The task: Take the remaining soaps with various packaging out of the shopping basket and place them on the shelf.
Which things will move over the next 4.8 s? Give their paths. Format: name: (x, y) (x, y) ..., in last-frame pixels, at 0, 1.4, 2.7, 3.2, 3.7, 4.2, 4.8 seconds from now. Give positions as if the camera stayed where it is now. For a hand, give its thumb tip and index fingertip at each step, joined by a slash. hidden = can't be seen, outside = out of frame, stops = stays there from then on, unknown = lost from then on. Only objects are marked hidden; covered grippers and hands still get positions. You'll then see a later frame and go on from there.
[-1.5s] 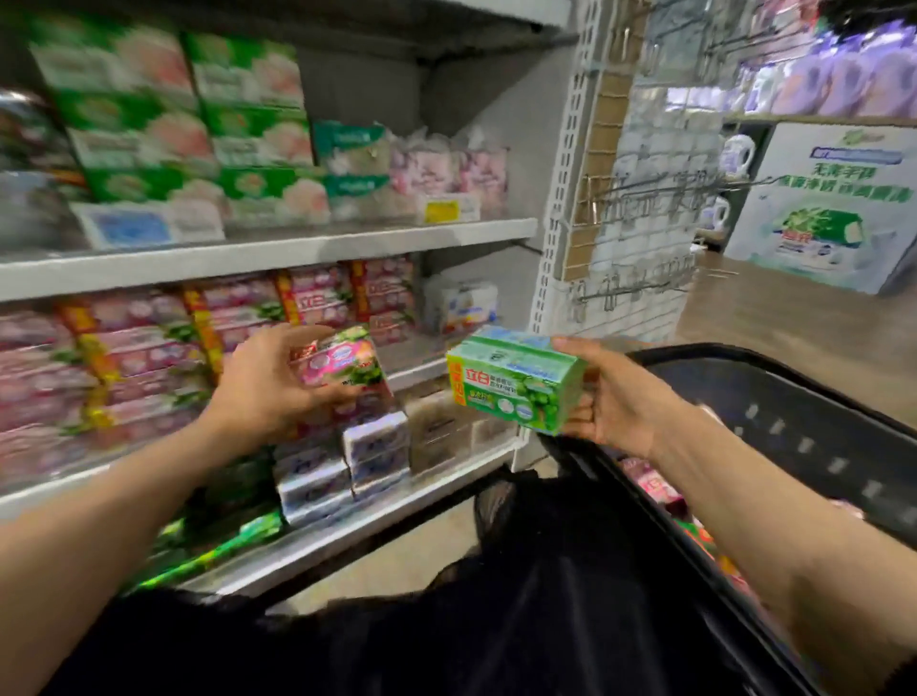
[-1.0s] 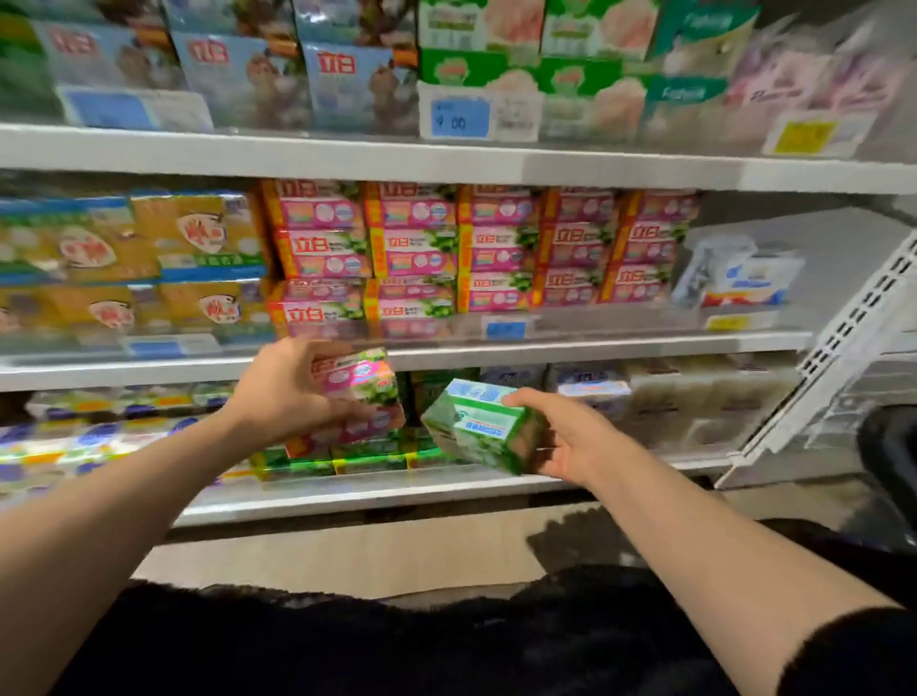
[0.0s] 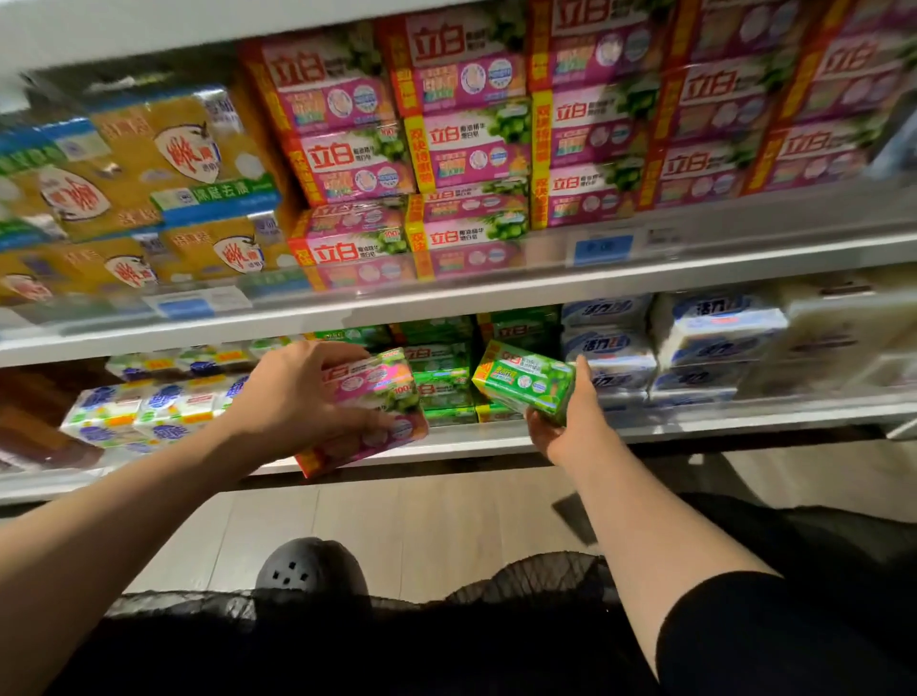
green Liby soap pack: (524, 380) (514, 372) (520, 353) stops
pink Liby soap pack: (364, 410) (397, 408) (575, 144) (588, 201) (573, 200) stops
left hand: (397, 417)/(372, 347) (429, 399)/(399, 353) (614, 161)/(551, 81) (600, 205)/(593, 170) (703, 247)/(723, 180) outside outside
right hand: (574, 349)/(533, 378) (535, 378)/(540, 394) (687, 223)/(692, 216) (674, 234)/(702, 206) (901, 134)/(910, 115) unknown

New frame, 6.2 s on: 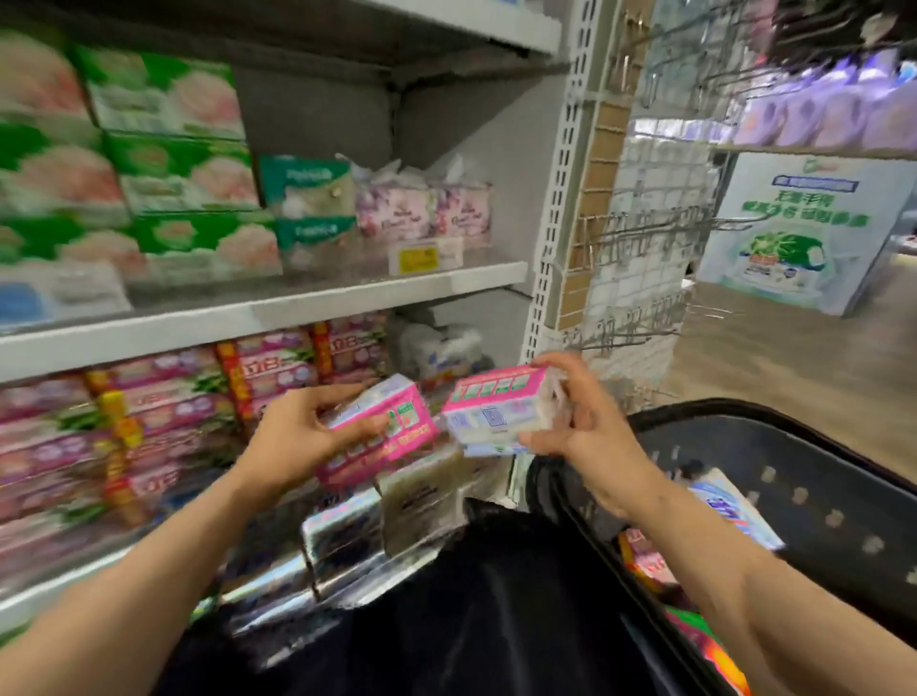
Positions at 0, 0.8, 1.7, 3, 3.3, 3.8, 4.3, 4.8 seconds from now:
pink Liby soap pack: (502, 408) (247, 411) (268, 440) (292, 429) stops
pink Liby soap pack: (375, 431) (122, 514) (139, 516) (160, 513) (199, 467) (335, 365) (391, 350) (362, 404)
left hand: (393, 420)/(376, 390) (112, 490)/(107, 491) (119, 494)/(112, 478) (160, 501)/(124, 477) (132, 445)/(212, 468) (314, 360)/(322, 365) (306, 416)/(298, 387) (291, 448)/(286, 421)
right hand: (514, 445)/(523, 366) (256, 429)/(265, 381) (290, 472)/(276, 422) (313, 433)/(302, 414) (309, 428)/(311, 405) (384, 342)/(394, 365) (380, 381)/(406, 346) (382, 395)/(379, 403)

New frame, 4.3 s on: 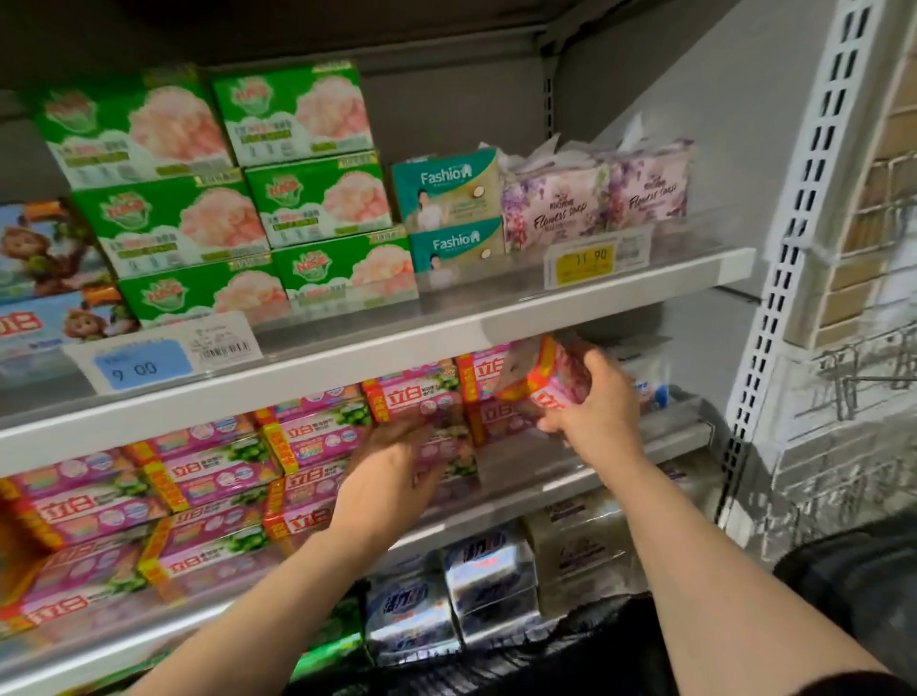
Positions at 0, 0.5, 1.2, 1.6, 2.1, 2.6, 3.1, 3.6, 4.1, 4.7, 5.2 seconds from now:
pink Liby soap pack: (545, 376) (509, 438) (520, 443) stops
pink Liby soap pack: hidden hidden hidden outside outside outside outside outside (729, 496) (251, 629) (302, 599)
pink Liby soap pack: hidden hidden hidden outside outside outside outside outside outside (477, 504) (475, 449)
left hand: (446, 459)/(439, 420) (432, 491)/(428, 456) (622, 514)/(628, 485) outside outside outside outside outside (770, 491)/(650, 327) (271, 616)/(226, 517) (318, 588)/(272, 511)
right hand: (532, 419)/(565, 374) (534, 433)/(531, 441) outside/(901, 466) unknown

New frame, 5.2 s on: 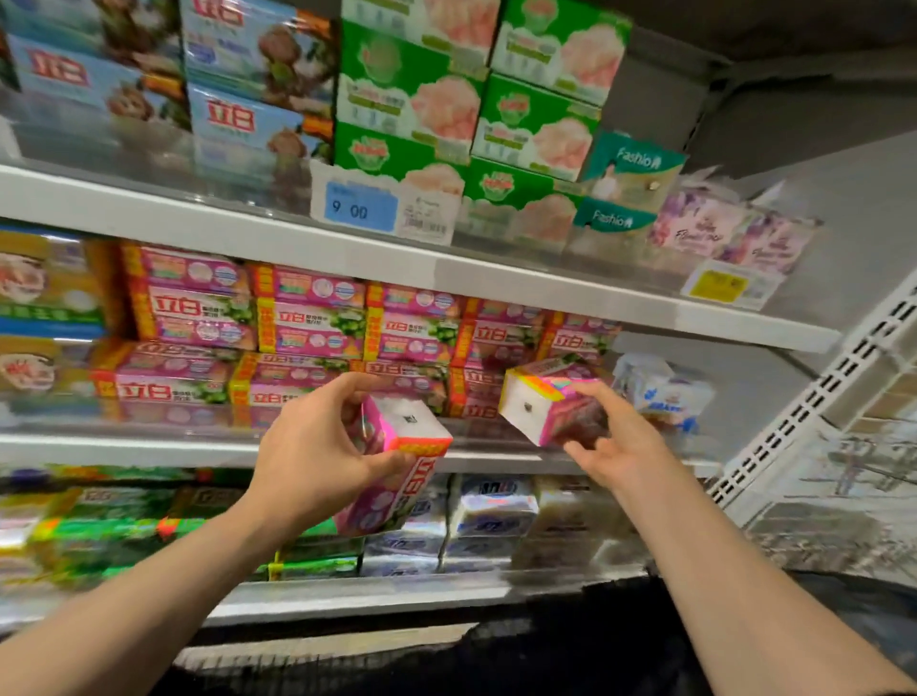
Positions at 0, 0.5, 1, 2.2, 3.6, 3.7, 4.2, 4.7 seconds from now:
pink Liby soap pack: (393, 462) (417, 450) (437, 470) (452, 457) (500, 361) (501, 360) (509, 363) (509, 363)
pink Liby soap pack: (553, 402) (581, 358) (583, 368) (573, 365) (589, 356) (592, 356) (640, 376) hidden
left hand: (416, 458)/(384, 382) (429, 445)/(399, 379) (448, 464)/(426, 398) (445, 409)/(423, 403) (464, 383)/(443, 364) (463, 386)/(442, 373) (728, 456)/(692, 384) outside
right hand: (558, 386)/(569, 388) (593, 371)/(632, 367) (619, 383)/(625, 382) (592, 387)/(598, 382) (572, 394)/(600, 343) (573, 393)/(601, 343) (769, 450)/(788, 412) outside

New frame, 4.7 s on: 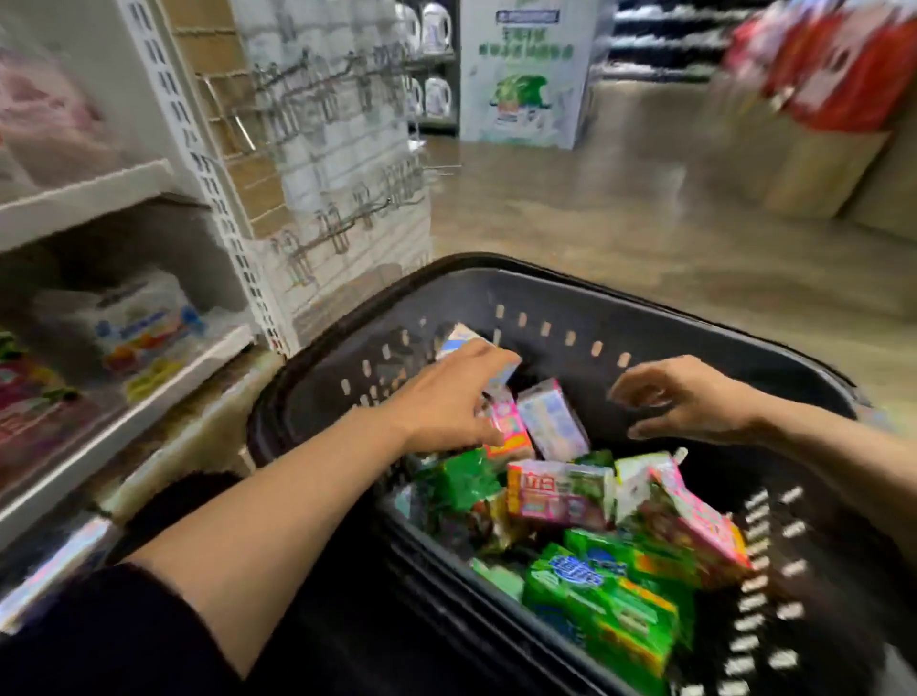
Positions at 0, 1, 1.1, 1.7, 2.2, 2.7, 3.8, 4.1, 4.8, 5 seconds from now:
pink Liby soap pack: (560, 494) (564, 492) (569, 485) (393, 278) outside outside outside outside outside outside
pink Liby soap pack: (695, 527) (681, 509) (674, 498) (516, 292) outside outside outside outside outside outside
left hand: (506, 440)/(516, 356) (531, 523)/(562, 455) (536, 510)/(559, 454) (403, 339)/(376, 302) outside outside outside outside outside outside
right hand: (634, 441)/(615, 407) (689, 547)/(664, 482) (683, 526)/(663, 472) (522, 348)/(529, 264) (82, 405)/outside outside outside outside outside outside

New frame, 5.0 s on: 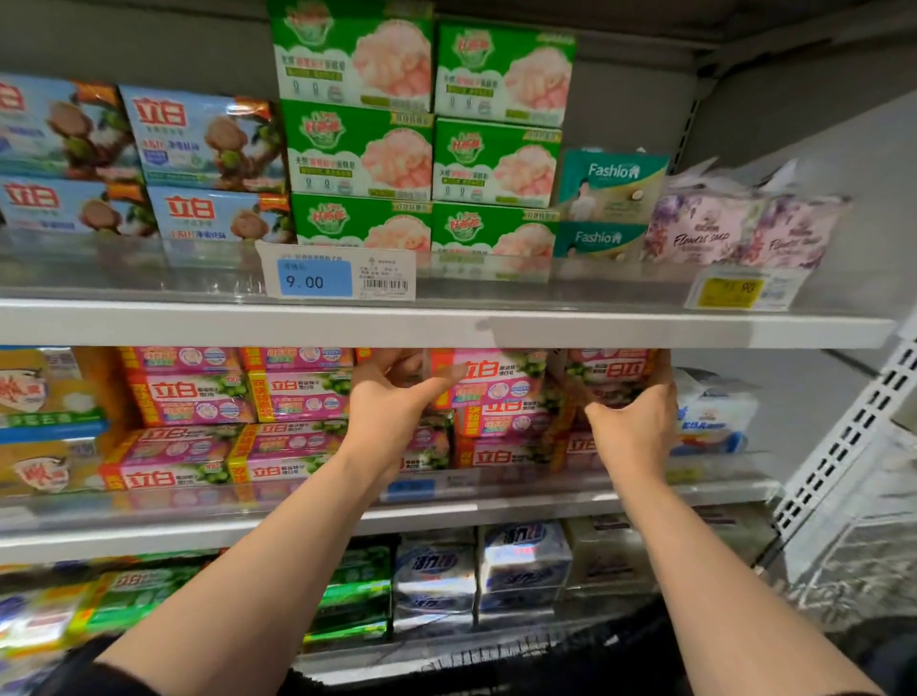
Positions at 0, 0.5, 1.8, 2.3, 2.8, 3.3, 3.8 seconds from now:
pink Liby soap pack: (484, 376) (511, 367) hidden hidden hidden hidden hidden
left hand: (461, 377)/(435, 352) (501, 367)/(462, 347) outside outside outside outside outside
right hand: (586, 401)/(640, 376) (592, 402)/(637, 383) outside outside unknown

